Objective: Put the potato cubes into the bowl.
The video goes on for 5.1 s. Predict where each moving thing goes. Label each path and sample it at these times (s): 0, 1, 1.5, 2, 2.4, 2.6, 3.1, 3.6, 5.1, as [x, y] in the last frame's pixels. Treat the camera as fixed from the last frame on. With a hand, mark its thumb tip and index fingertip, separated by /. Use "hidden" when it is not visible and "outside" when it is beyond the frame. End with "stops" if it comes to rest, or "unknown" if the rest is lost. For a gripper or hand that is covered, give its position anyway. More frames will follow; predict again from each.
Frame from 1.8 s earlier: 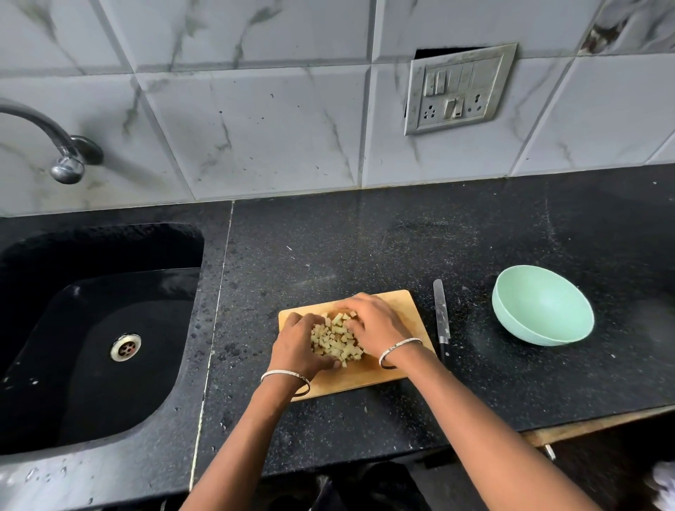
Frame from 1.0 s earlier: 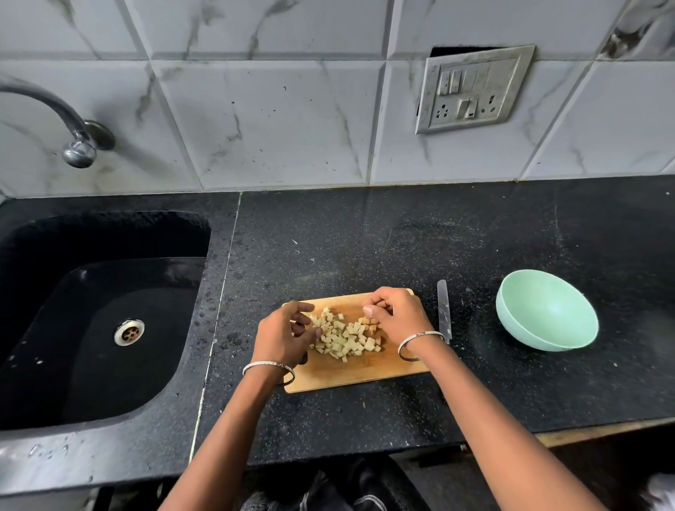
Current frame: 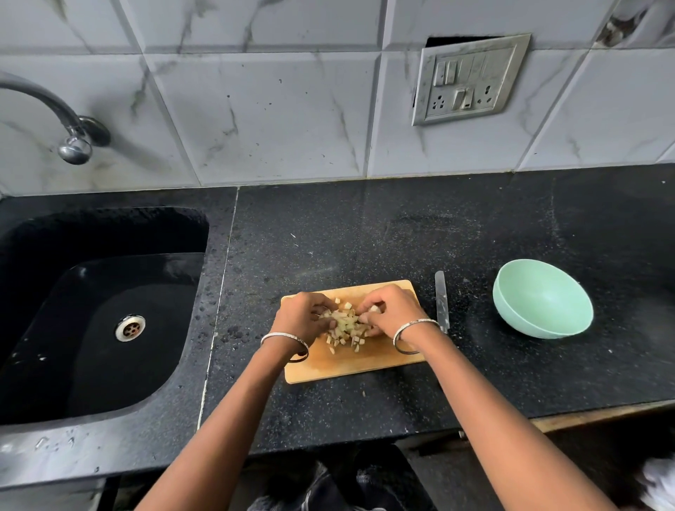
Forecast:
diced potato cubes: [345, 327] [346, 325] [350, 324] [350, 324] [350, 324] [349, 321] [350, 319] [354, 307] [504, 313]
left hand: [334, 325]/[338, 311] [328, 308]/[331, 299] [319, 319]/[319, 305] [330, 358]/[318, 299] [347, 354]/[336, 301] [347, 351]/[339, 300] [351, 342]/[343, 309] [353, 331]/[356, 309] [509, 290]/[505, 284]
right hand: [365, 318]/[358, 314] [362, 331]/[361, 316] [391, 323]/[376, 306] [367, 377]/[381, 305] [356, 359]/[360, 299] [354, 357]/[351, 302] [351, 341]/[356, 313] [366, 325]/[362, 310] [529, 313]/[513, 307]

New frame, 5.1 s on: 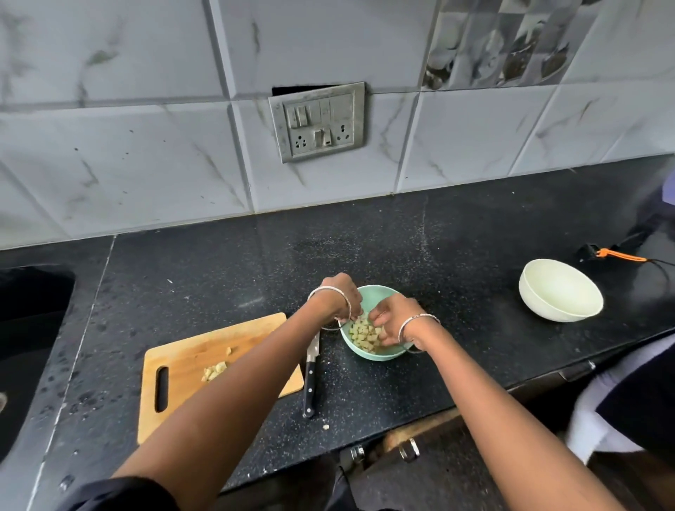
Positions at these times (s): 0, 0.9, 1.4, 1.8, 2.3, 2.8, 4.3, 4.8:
left hand: [359, 313]/[359, 306] [349, 312]/[353, 297] [190, 400]/[174, 369] [192, 404]/[188, 386] [194, 389]/[194, 384] [194, 392]/[192, 386] [225, 370]/[231, 364] [198, 377]/[199, 368]
right hand: [385, 330]/[371, 326] [392, 311]/[380, 309] [256, 356]/[258, 339] [208, 381]/[198, 352] [220, 387]/[207, 378] [235, 393]/[208, 376] [385, 322]/[371, 314] [304, 325]/[295, 326]

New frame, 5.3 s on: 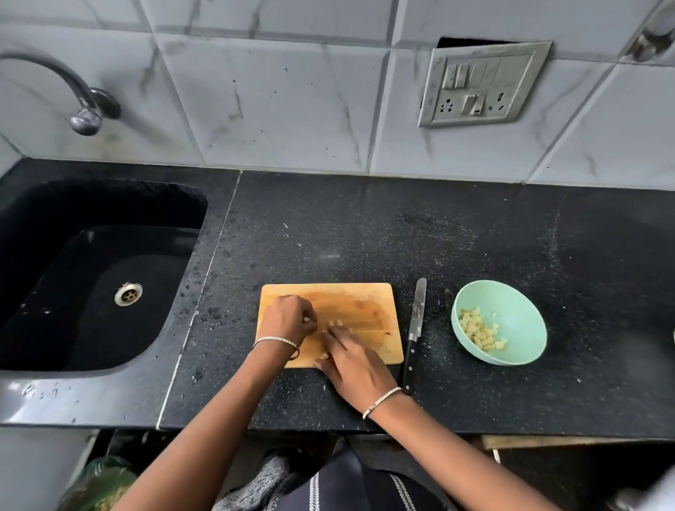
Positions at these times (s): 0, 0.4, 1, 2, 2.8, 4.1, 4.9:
left hand: [310, 325]/[314, 324] [311, 332]/[308, 333] [311, 337]/[316, 336] [324, 339]/[320, 333] [324, 340]/[320, 335] [326, 360]/[325, 361] [492, 310]/[501, 309]
right hand: [319, 356]/[326, 328] [343, 370]/[333, 361] [361, 373]/[335, 352] [364, 351]/[360, 348] [366, 355]/[375, 352] [359, 342]/[366, 350] [504, 328]/[495, 317]

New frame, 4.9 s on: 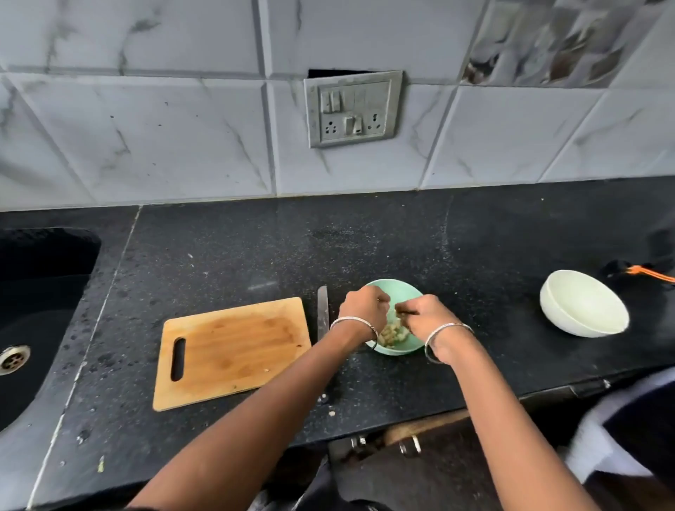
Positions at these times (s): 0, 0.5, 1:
right hand: [399, 320]/[391, 312] [404, 315]/[394, 313] [411, 315]/[399, 306]

